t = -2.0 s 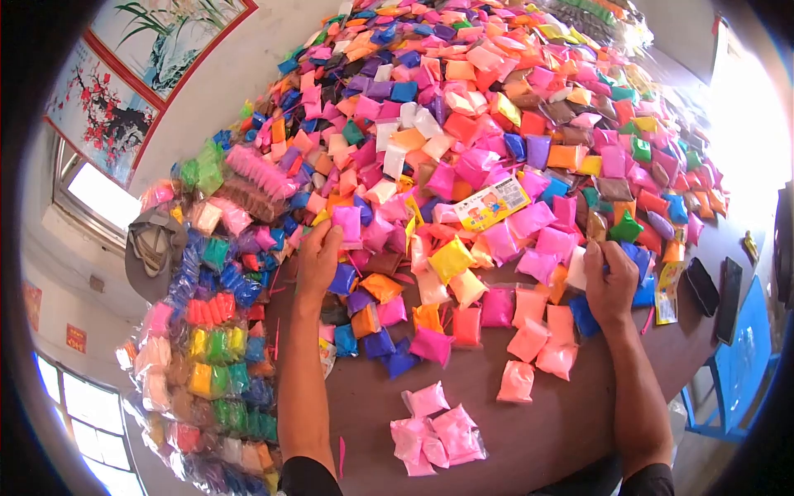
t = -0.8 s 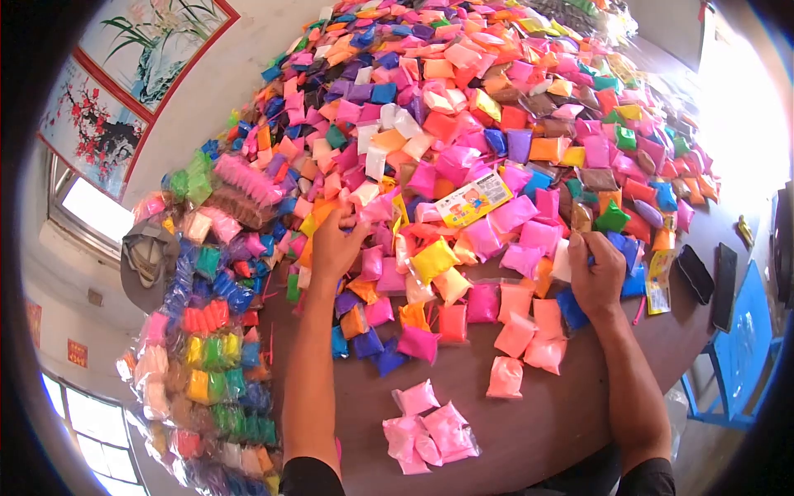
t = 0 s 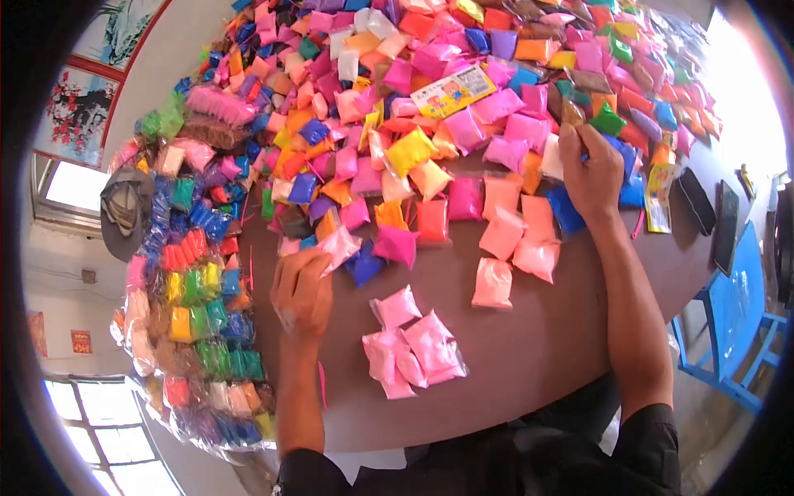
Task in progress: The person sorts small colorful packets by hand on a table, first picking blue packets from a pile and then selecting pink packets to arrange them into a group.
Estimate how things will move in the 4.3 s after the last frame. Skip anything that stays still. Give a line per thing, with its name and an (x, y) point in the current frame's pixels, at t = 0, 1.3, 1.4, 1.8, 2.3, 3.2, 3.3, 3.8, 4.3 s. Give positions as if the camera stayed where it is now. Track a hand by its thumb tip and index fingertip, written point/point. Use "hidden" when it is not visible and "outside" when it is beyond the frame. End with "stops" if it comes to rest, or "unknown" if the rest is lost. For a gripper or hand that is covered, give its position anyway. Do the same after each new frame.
light pink packet: (337, 247) (420, 296) stops
light pink packet: hidden hidden hidden (332, 127) (307, 181) (363, 318) stops
left hand: (323, 265)/(327, 256) (329, 196)/(321, 178) (324, 159)/(315, 141) (333, 130)/(325, 118) (284, 183)/(310, 185) (339, 307)/(336, 298) (338, 301)/(335, 293) (340, 278)/(336, 273) (354, 128)/(330, 112)

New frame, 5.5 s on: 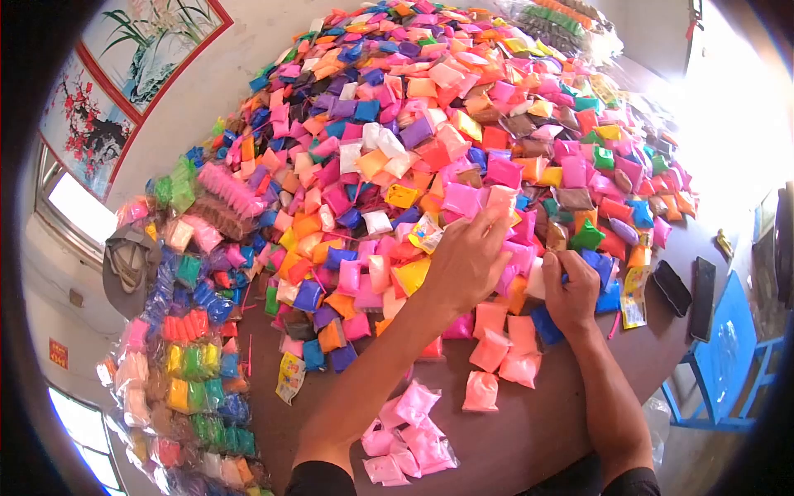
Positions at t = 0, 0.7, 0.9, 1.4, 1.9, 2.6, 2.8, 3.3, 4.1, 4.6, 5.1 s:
peach packet: hidden hidden hidden hidden hidden hidden hidden hidden hidden (299, 255) (359, 387)
yellow printed label card: (428, 233) (460, 243) (467, 265) stops
left hand: (510, 251)/(510, 216) (446, 242)/(434, 215) (460, 263)/(459, 232) (408, 212)/(392, 197) (390, 235)/(385, 218) (298, 271)/(278, 273) (334, 260)/(311, 253) (430, 239)/(403, 204) (289, 251)/(287, 240) (294, 254)/(295, 248) (345, 392)/(350, 381)

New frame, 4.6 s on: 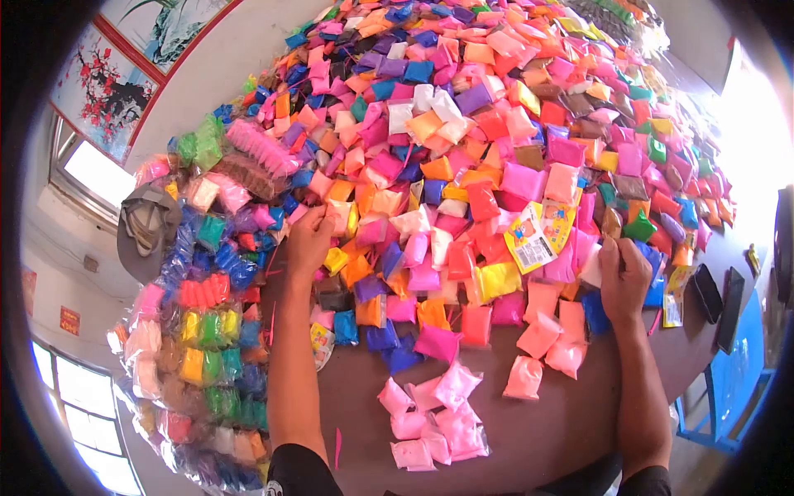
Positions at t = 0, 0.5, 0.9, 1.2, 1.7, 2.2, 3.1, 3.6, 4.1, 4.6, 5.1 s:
peach packet: (336, 218) (395, 365) (397, 394) (399, 350) (470, 315) (465, 323) stops
light pink packet: hidden hidden hidden (296, 222) (296, 222) (300, 216) (401, 397) (412, 421) stops
green packet: (303, 270) (303, 270) (303, 270) (303, 270) (303, 270) (303, 270) (303, 270) (303, 270) (303, 268) (324, 255) (305, 249)
left hand: (331, 217)/(332, 211) (382, 371)/(387, 359) (390, 400)/(392, 385) (392, 367)/(389, 344) (431, 302)/(424, 273) (296, 226)/(288, 214) (388, 410)/(385, 391) (400, 429)/(397, 411) (304, 280)/(288, 274) (333, 266)/(318, 249) (307, 255)/(300, 244)

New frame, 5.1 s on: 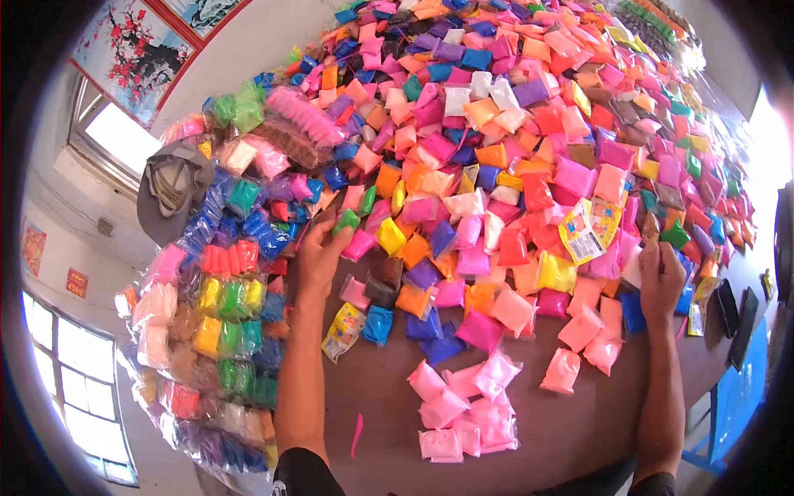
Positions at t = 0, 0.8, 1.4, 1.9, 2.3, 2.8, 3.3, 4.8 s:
magenta packet: hidden hidden (445, 264) (425, 250) (413, 254) (393, 265) hidden hidden
green packet: (346, 222) (363, 226) hidden hidden hidden hidden hidden hidden
left hand: (348, 229)/(340, 218) (458, 256)/(448, 220) (400, 233)/(382, 203) (437, 257)/(429, 226) (405, 262)/(404, 228) (380, 261)/(392, 238) (510, 238)/(510, 205) (506, 236)/(506, 217)

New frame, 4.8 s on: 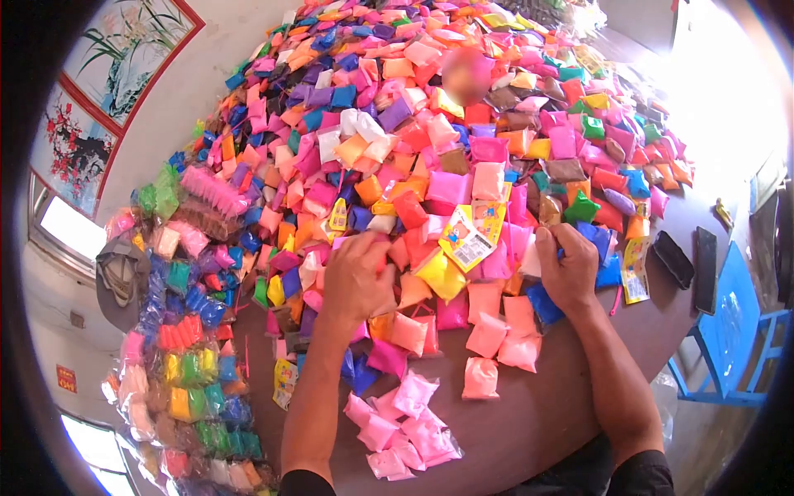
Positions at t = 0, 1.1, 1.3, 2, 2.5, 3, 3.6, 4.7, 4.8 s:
yellow packet: (442, 275) (336, 240) (353, 251) hidden hidden hidden hidden hidden hidden
left hand: (389, 265)/(385, 247) (342, 236)/(324, 209) (369, 245)/(350, 210) (410, 201)/(407, 178) (351, 212)/(338, 197) (484, 200)/(500, 165) (367, 183)/(356, 157) (458, 190)/(445, 163) (466, 191)/(454, 169)

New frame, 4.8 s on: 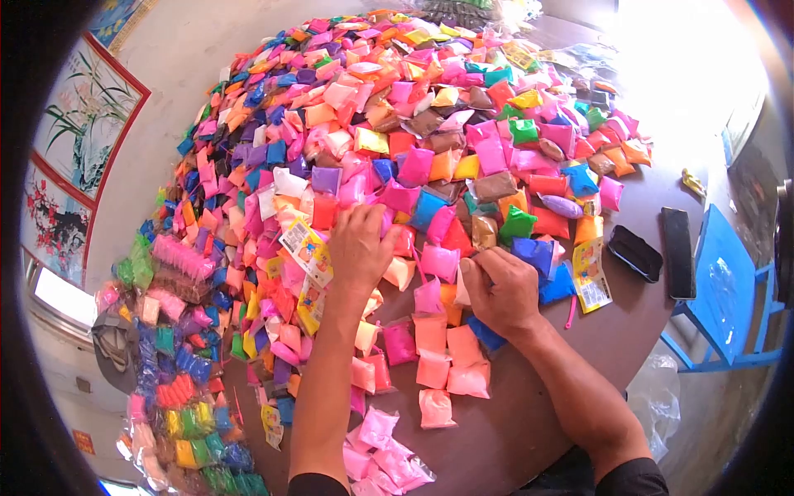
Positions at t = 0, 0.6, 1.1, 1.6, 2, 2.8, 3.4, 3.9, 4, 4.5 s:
magenta packet: (490, 156) (490, 156) (490, 156) (490, 156) (490, 156) (461, 171) (376, 358) (346, 397) (347, 397) (369, 402)
sky blue packet: (428, 211) (428, 211) (440, 201) (389, 186) (394, 227) (397, 230) stops
left hand: (396, 229)/(380, 209) (333, 267)/(331, 257) (433, 216)/(431, 173) (378, 195)/(378, 176) (373, 241)/(349, 215) (463, 179)/(452, 151) (371, 379)/(365, 334) (344, 411)/(329, 377) (346, 410)/(332, 376) (368, 416)/(357, 383)

